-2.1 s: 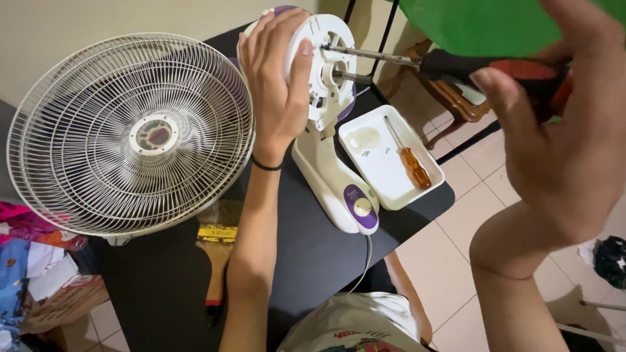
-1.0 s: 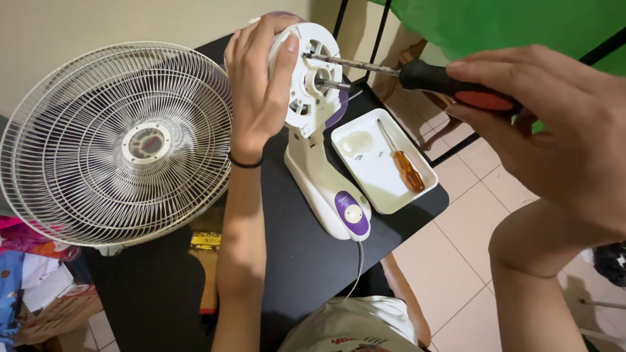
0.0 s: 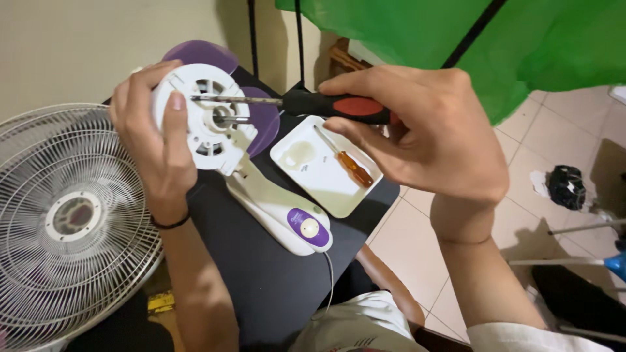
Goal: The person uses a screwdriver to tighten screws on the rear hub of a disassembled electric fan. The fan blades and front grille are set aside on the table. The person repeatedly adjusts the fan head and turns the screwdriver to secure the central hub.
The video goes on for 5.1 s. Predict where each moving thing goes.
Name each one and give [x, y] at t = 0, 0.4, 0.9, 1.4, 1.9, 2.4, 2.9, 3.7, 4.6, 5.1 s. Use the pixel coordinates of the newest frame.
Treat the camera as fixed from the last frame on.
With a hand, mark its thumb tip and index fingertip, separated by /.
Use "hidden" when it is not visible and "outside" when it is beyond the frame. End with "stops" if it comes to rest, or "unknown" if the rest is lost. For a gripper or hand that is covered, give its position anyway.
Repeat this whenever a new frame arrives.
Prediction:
black and red screwdriver: [296, 103] [298, 101] [296, 100] [295, 96] [294, 108] [330, 88] [389, 96] [383, 149] [386, 152] [388, 154]
small metal screw: [194, 98] [195, 99] [195, 97] [203, 95] [205, 94] hidden hidden [179, 97] stops
left hand: [181, 93]/[179, 74] [187, 97]/[179, 76] [182, 88]/[179, 75] [174, 92]/[174, 77] [179, 97]/[173, 75] [183, 95]/[162, 69] [181, 98]/[148, 72] [324, 164]/[320, 158] [325, 161]/[324, 153] [326, 161]/[324, 152]
right hand: [333, 125]/[333, 87] [318, 112]/[322, 77] [332, 114]/[342, 87] [335, 114]/[321, 76] [331, 129]/[314, 92] [347, 100]/[362, 70] [423, 103]/[421, 91] [401, 136]/[398, 142] [415, 137]/[408, 146] [416, 142]/[408, 149]

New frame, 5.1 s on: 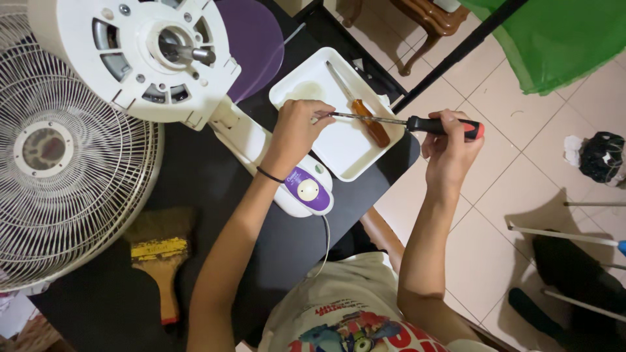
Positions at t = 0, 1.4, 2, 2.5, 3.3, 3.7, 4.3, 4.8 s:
black and red screwdriver: [411, 123] [388, 125] [313, 138] [299, 142] [253, 148] [224, 167] [213, 174] [207, 180]
white and purple fan body with motor head: [156, 54] [156, 54] [150, 61] [156, 55] [157, 53] [150, 50] [148, 52] [141, 56]
small metal screw: [329, 113] [230, 84] [132, 85] [117, 93] [66, 121] [28, 143] [19, 146] [15, 149]
left hand: [333, 119]/[332, 108] [138, 134]/[15, 129] [205, 142]/[29, 52] [205, 123]/[26, 48] [208, 112]/[40, 38] [215, 109]/[33, 44] [210, 106]/[26, 48] [207, 110]/[17, 49]
right hand: [450, 114]/[437, 120] [449, 149]/[448, 124] [360, 166]/[385, 131] [346, 176]/[374, 138] [286, 182]/[315, 125] [268, 186]/[273, 131] [299, 209]/[266, 159] [279, 199]/[285, 137]

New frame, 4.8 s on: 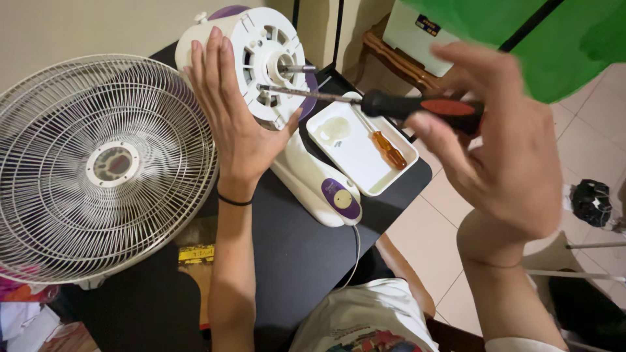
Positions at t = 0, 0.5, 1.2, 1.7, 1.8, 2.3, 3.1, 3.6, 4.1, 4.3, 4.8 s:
black and red screwdriver: [374, 103] [377, 92] [373, 101] [369, 104] [371, 105] [366, 111] [372, 110] [362, 117] [365, 104] stops
small metal screw: [261, 87] [262, 87] [253, 89] stops
right hand: [413, 117]/[450, 51] [434, 103]/[463, 37] [439, 104]/[450, 70] [421, 137]/[439, 99] [421, 111]/[432, 88] [416, 156]/[438, 105] [429, 151]/[469, 90] [405, 169]/[421, 111] [425, 116]/[433, 69] [394, 109]/[441, 52] [425, 91]/[429, 81]

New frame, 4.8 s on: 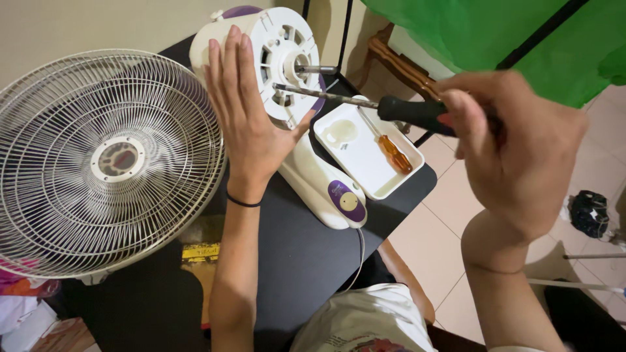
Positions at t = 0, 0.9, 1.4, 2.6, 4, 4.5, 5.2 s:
black and red screwdriver: [389, 108] [395, 98] [387, 114] [406, 90] [395, 99] [399, 89] [396, 104]
small metal screw: [275, 86] [275, 85] [279, 88] [302, 77] [283, 83] stops
left hand: [320, 107]/[240, 49] [319, 105]/[240, 50] [321, 108]/[242, 44] stops
right hand: [448, 94]/[453, 84] [440, 108]/[483, 68] [422, 138]/[466, 82] [451, 126]/[486, 80] [448, 136]/[484, 93] [453, 66]/[484, 65] [428, 113]/[471, 76]

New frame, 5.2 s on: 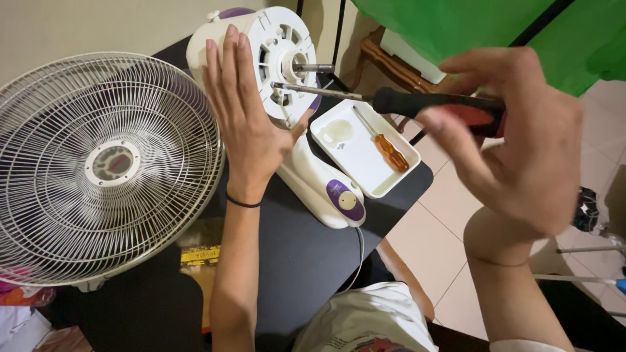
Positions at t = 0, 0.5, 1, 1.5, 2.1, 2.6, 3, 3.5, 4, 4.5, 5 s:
black and red screwdriver: [387, 101] [391, 97] [387, 101] [374, 104] [370, 110] [370, 102] [365, 85] [362, 72] [372, 65] [360, 80] [363, 63]
white and purple fan body with motor head: [275, 70] [275, 70] [274, 72] [271, 72] [268, 70] [262, 66] [263, 68] [259, 65] [265, 60] [263, 60] [262, 66]
small metal screw: [273, 85] [274, 85] [270, 87] [265, 87] [265, 86] [260, 79] [260, 82] [255, 80] [282, 71] [273, 72] [258, 79]
left hand: [319, 108]/[239, 46] [320, 109]/[239, 48] [289, 109]/[229, 48] [285, 103]/[216, 49] [282, 95]/[216, 49] [276, 91]/[211, 47] [280, 89]/[212, 51] [277, 85]/[210, 49] stops
right hand: [420, 109]/[458, 70] [431, 109]/[476, 47] [445, 140]/[465, 95] [408, 132]/[406, 94] [410, 140]/[436, 100] [400, 135]/[444, 90] [427, 115]/[432, 79] [405, 89]/[442, 35] [394, 75]/[429, 40] [396, 118]/[387, 64] [413, 84]/[436, 15]

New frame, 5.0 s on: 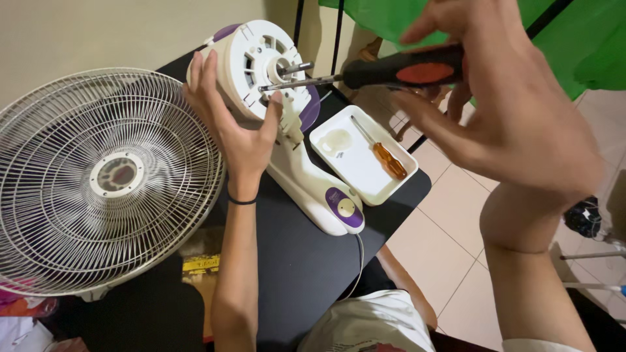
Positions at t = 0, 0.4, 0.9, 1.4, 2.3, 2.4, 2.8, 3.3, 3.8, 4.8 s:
black and red screwdriver: [358, 74] [358, 88] [365, 81] [366, 86] [355, 84] [345, 69] [314, 43] [311, 25] [335, 40] [346, 43]
small metal screw: [261, 89] [258, 91] [259, 88] [260, 89] [249, 82] [246, 86] [243, 89] [252, 79] [256, 84] [270, 67]
left hand: [280, 92]/[214, 60] [281, 94]/[212, 58] [275, 94]/[213, 56] [278, 94]/[214, 58] [291, 134]/[200, 53] [294, 129]/[199, 53] [291, 119]/[198, 53] [293, 115]/[202, 51] [303, 121]/[210, 51] [303, 122]/[212, 47]
right hand: [405, 93]/[423, 30] [385, 85]/[404, 32] [406, 99]/[431, 56] [399, 106]/[432, 64] [390, 101]/[426, 71] [384, 95]/[412, 50] [351, 71]/[376, 27] outside outside outside

